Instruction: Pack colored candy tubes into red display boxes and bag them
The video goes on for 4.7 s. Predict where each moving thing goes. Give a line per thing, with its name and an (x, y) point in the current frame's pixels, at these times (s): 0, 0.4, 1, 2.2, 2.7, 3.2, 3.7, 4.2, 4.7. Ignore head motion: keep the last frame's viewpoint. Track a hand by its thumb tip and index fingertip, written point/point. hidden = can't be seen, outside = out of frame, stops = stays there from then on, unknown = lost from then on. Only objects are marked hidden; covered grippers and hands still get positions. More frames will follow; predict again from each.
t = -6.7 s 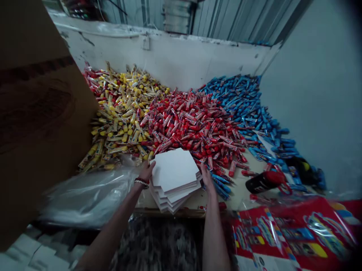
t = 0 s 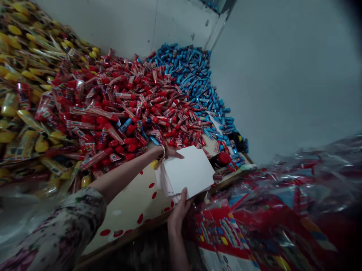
stack of white cardboard blanks: (188, 172) (187, 175) (185, 180) stops
red and white cardboard insert: hidden hidden hidden hidden (186, 176) (80, 226) (111, 197) (106, 238) (102, 243)
right hand: (187, 189)/(194, 188) (167, 214)/(185, 203) (170, 187)/(180, 177) (176, 184)/(177, 182) (184, 185)/(184, 174) (123, 211)/(138, 182) (139, 199)/(141, 188) (168, 181)/(176, 175) (171, 180)/(175, 179)

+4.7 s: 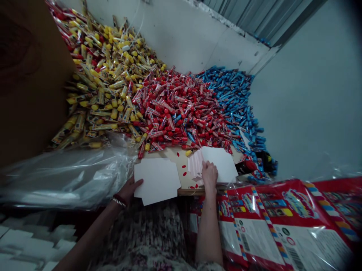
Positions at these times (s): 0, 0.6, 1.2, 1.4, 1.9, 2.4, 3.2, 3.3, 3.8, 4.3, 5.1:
red and white cardboard insert: (157, 181) (161, 179) (167, 162) (164, 163) (165, 165) (162, 184) (152, 176) (152, 176) (152, 171) (157, 180) (157, 183)
left hand: (146, 179)/(144, 175) (143, 171)/(151, 174) (150, 169)/(148, 165) (150, 167)/(145, 159) (151, 168)/(144, 162) (154, 168)/(149, 154) (139, 202)/(144, 199) (139, 200)/(144, 199) (144, 187)/(140, 187) (149, 197)/(148, 198) (142, 180)/(139, 177)
right hand: (204, 162)/(205, 164) (156, 185)/(153, 181) (185, 167)/(186, 162) (179, 174)/(183, 166) (181, 174)/(183, 170) (176, 198)/(177, 194) (160, 201)/(158, 197) (159, 197)/(155, 196) (157, 188)/(157, 187) (156, 195)/(157, 198) (166, 210)/(164, 201)

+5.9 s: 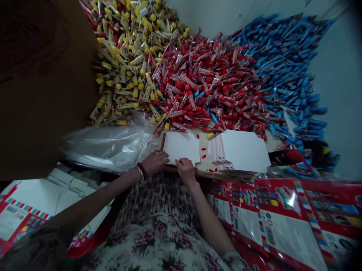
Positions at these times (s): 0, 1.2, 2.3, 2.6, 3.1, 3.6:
red and white cardboard insert: (181, 148) (178, 150) (178, 152) (191, 151) (186, 148) (185, 146)
left hand: (165, 162)/(167, 161) (174, 154)/(172, 158) (165, 142)/(163, 142) (171, 131)/(172, 134) (168, 163)/(170, 164) (169, 153)/(171, 152)
right hand: (177, 164)/(175, 161) (171, 160)/(172, 162) (185, 179)/(185, 165) (198, 166)/(192, 161) (189, 166)/(186, 165) (186, 161)/(187, 159)

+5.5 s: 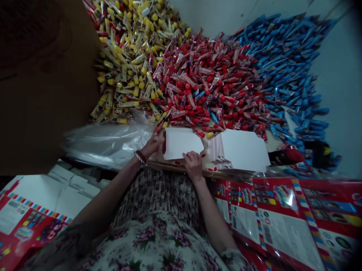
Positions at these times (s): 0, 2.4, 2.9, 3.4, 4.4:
red and white cardboard insert: (183, 144) (191, 137) (155, 128) (192, 139) (103, 140)

